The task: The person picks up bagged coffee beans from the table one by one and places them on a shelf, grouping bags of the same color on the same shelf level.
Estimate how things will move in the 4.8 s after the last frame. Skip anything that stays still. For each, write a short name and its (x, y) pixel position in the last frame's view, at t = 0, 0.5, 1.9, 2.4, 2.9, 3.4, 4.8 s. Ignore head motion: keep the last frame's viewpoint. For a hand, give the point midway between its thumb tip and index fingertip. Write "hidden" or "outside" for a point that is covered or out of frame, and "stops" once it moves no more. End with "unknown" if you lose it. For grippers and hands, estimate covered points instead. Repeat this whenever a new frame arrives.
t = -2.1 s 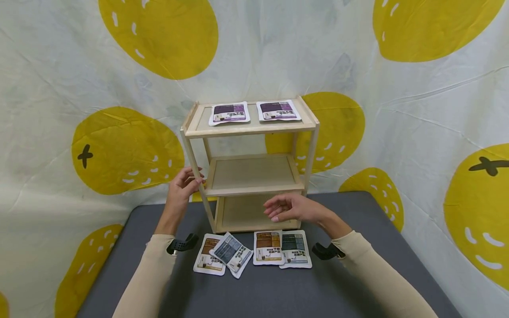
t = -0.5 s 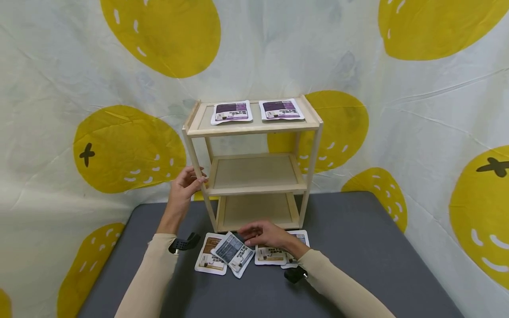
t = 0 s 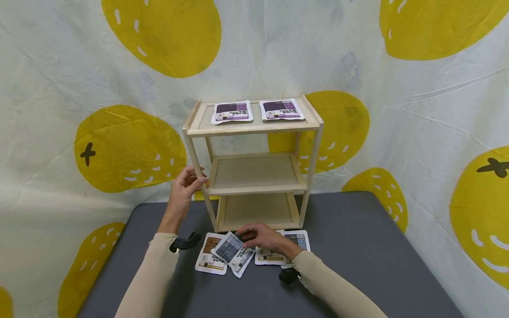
blue coffee bag: (233, 254) (233, 253) (240, 255) (243, 251) (247, 243) (250, 236) (263, 189)
right hand: (244, 242) (241, 245) (243, 250) (248, 244) (253, 238) (258, 231) (276, 183)

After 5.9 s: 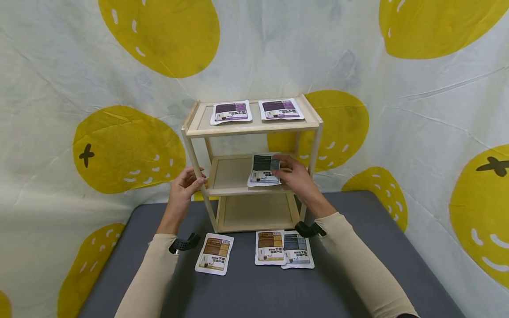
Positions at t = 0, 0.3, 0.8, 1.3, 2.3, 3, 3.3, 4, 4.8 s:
blue coffee bag: (265, 170) (267, 169) (271, 166) stops
right hand: (277, 164) (279, 162) (285, 159) (289, 157) (281, 168) (288, 194) (289, 208) (297, 229) (305, 239)

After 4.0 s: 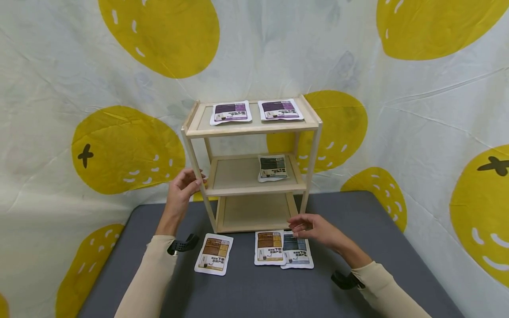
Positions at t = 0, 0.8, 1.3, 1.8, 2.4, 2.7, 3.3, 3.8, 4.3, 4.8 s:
blue coffee bag: (297, 249) (296, 249) (296, 250) (301, 247) (301, 242) (297, 241) (286, 231) (272, 217) (260, 198) (252, 186)
right hand: (296, 230) (304, 239) (300, 243) (302, 242) (303, 237) (300, 235) (291, 225) (279, 211) (269, 194) (261, 181)

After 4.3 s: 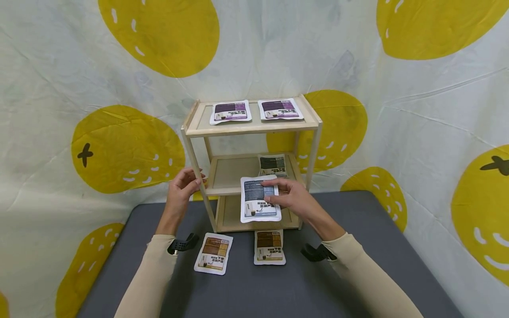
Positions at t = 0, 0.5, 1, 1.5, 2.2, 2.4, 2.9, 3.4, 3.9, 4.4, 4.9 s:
blue coffee bag: (260, 198) (252, 185) (246, 176) (242, 170) (238, 168) stops
right hand: (268, 194) (261, 180) (255, 170) (252, 165) (248, 161) (250, 161) (255, 163) (261, 180) (269, 207) (278, 223) (284, 230)

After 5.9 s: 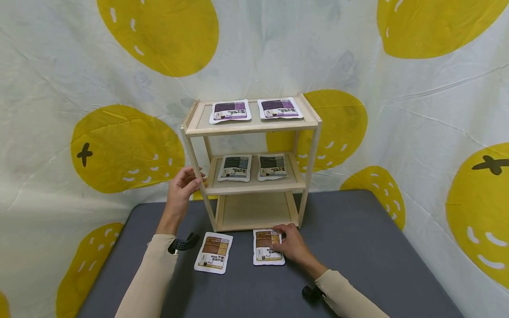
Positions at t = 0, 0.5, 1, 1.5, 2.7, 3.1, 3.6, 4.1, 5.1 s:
brown coffee bag: (268, 246) (268, 248) (268, 253) (268, 239) (268, 209) (269, 206) (272, 206) stops
right hand: (277, 240) (277, 241) (273, 246) (276, 234) (278, 203) (281, 200) (285, 200) (281, 203) (258, 224)

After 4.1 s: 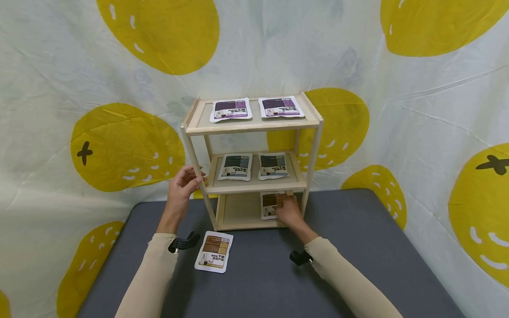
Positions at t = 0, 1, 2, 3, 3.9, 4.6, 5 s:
brown coffee bag: (214, 252) (214, 252) (214, 252) (212, 255) (222, 256) (236, 241) (240, 227)
right hand: (282, 202) (259, 224) (239, 236) (227, 246) (229, 249) (242, 234) (247, 221)

